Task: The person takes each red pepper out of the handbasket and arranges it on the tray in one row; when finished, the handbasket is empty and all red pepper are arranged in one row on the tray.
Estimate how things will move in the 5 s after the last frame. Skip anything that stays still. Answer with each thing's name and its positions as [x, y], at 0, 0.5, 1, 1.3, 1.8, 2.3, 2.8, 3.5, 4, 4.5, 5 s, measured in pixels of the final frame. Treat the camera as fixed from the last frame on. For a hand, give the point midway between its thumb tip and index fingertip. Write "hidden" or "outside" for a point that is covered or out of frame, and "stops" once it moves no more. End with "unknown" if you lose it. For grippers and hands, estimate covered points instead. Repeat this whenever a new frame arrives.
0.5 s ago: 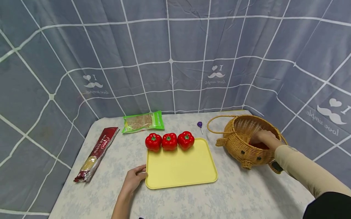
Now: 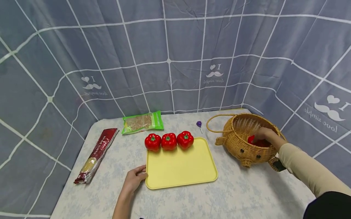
red bell pepper: [257, 139] [255, 134] [253, 129] [251, 123] [244, 119] [238, 117] [232, 116] [216, 124] [204, 134] [200, 139] [198, 140]

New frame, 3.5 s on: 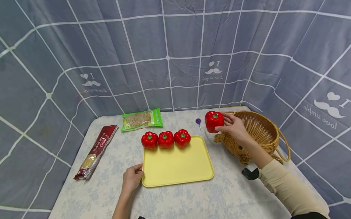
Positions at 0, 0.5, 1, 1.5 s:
red bell pepper: [214, 122] [202, 131] [199, 137] [197, 137]
right hand: [217, 119] [205, 131] [201, 136] [200, 137]

